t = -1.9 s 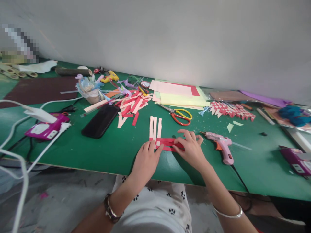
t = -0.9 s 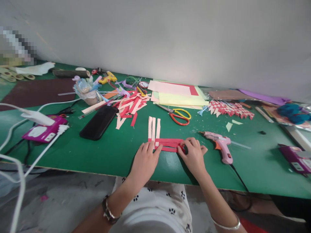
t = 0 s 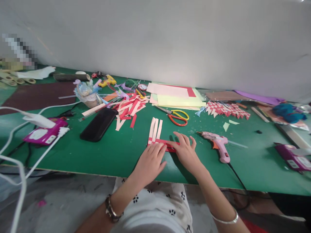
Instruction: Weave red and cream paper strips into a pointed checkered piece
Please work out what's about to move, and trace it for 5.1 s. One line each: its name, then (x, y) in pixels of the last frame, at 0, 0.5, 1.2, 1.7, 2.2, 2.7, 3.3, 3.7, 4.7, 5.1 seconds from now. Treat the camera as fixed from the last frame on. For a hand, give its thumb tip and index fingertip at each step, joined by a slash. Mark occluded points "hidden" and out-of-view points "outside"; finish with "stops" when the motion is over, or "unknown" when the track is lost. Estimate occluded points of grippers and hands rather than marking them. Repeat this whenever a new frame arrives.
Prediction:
red and cream woven paper strips: (157, 140) (159, 142) (158, 142) (157, 142) (157, 142) (158, 143) (158, 142) (157, 134) (169, 120) (160, 120)
left hand: (166, 160)/(167, 147) (160, 153)/(160, 141) (152, 149)/(150, 149) (153, 150)/(151, 138) (153, 148)/(153, 142) (153, 150)/(153, 141) (153, 148)/(152, 143) (155, 142)/(152, 143) (169, 117)/(167, 123) (159, 117)/(157, 122)
right hand: (179, 146)/(168, 143) (178, 147)/(164, 142) (180, 147)/(165, 142) (159, 151)/(157, 140) (161, 149)/(158, 142) (160, 149)/(159, 143) (159, 147)/(158, 143) (161, 140)/(160, 142) (196, 126)/(195, 120) (186, 130)/(183, 128)

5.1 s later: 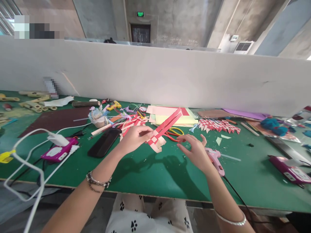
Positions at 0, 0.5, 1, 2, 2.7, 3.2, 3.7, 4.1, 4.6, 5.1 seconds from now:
red and cream woven paper strips: (157, 135) (151, 138) (155, 151) (151, 162) stops
pink hot glue gun: (214, 155) (214, 155) (214, 155) (214, 155) (214, 155) (214, 155) (214, 155) (214, 154) (207, 154) (175, 164)
left hand: (155, 133)/(154, 137) (147, 134)/(148, 138) (150, 146)/(150, 141) (149, 170)/(153, 157) (150, 171)/(151, 159) (153, 177)/(151, 170) (145, 166)/(146, 169) (142, 167)/(144, 170) (143, 168)/(145, 171) (143, 168)/(146, 173)
right hand: (179, 144)/(177, 142) (183, 139)/(180, 142) (176, 134)/(175, 134) (154, 177)/(150, 164) (158, 174)/(154, 164) (167, 166)/(161, 167) (196, 153)/(199, 149) (214, 161)/(218, 161) (204, 165)/(209, 163) (174, 176)/(180, 166)

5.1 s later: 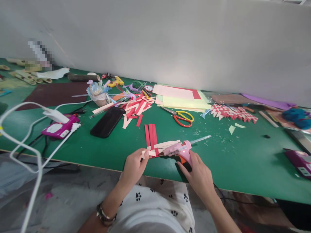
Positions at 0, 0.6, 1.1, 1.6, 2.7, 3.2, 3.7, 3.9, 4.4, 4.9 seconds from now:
pink hot glue gun: (182, 150) (181, 148) (187, 149) (196, 149) (210, 149) (222, 141) (218, 142) stops
left hand: (148, 152)/(151, 156) (148, 152)/(152, 155) (148, 151)/(152, 155) (148, 150)/(152, 155) (148, 150)/(152, 154) (148, 151)/(152, 155) (153, 160)/(155, 155) stops
right hand: (180, 161)/(186, 152) (183, 160)/(186, 153) (190, 160)/(191, 154) (199, 161)/(199, 155) (212, 161)/(212, 156) (217, 147)/(225, 147) (152, 154)/(153, 147) (171, 146)/(168, 146) (184, 149)/(180, 147) (182, 148)/(180, 147)

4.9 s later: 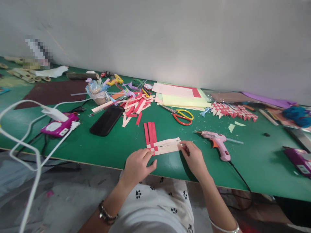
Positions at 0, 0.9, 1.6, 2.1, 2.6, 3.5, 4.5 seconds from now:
pink hot glue gun: (217, 140) (217, 140) (217, 140) (217, 140) (217, 140) (217, 140) (189, 134)
left hand: (153, 159)/(153, 157) (153, 161)/(154, 156) (152, 160)/(155, 157) (152, 153)/(154, 153) (152, 151)/(155, 152) (157, 133)/(153, 140) (149, 135)/(155, 141)
right hand: (181, 146)/(179, 145) (167, 157)/(162, 152) (173, 157)/(168, 151) (185, 142)/(180, 137) (171, 138)/(168, 140) (180, 134)/(176, 131) (187, 148)/(194, 140)

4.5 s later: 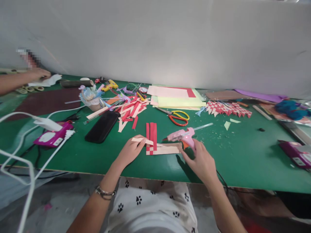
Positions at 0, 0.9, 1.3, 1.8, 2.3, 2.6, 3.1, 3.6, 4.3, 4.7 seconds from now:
pink hot glue gun: (186, 135) (178, 136) (185, 137) (195, 138) (204, 139) (210, 139) (176, 136) (176, 136) (199, 136) (218, 143)
right hand: (184, 150)/(191, 140) (182, 149)/(184, 141) (190, 150)/(191, 142) (200, 151)/(202, 144) (207, 151)/(210, 145) (208, 152)/(215, 144) (178, 149)/(182, 141) (180, 148)/(182, 141) (197, 149)/(204, 141) (212, 146)/(221, 140)

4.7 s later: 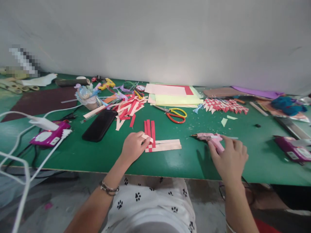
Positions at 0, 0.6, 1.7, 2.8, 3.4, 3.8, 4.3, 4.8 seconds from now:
left hand: (149, 137)/(148, 143) (156, 144)/(154, 143) (148, 150)/(154, 148) (146, 150)/(153, 148) stops
right hand: (208, 142)/(217, 136) (166, 138)/(165, 137) (179, 141)/(175, 140) (178, 144)/(176, 143) (179, 144)/(178, 143) (176, 146)/(170, 142) (161, 151)/(158, 145) (176, 150)/(175, 147)

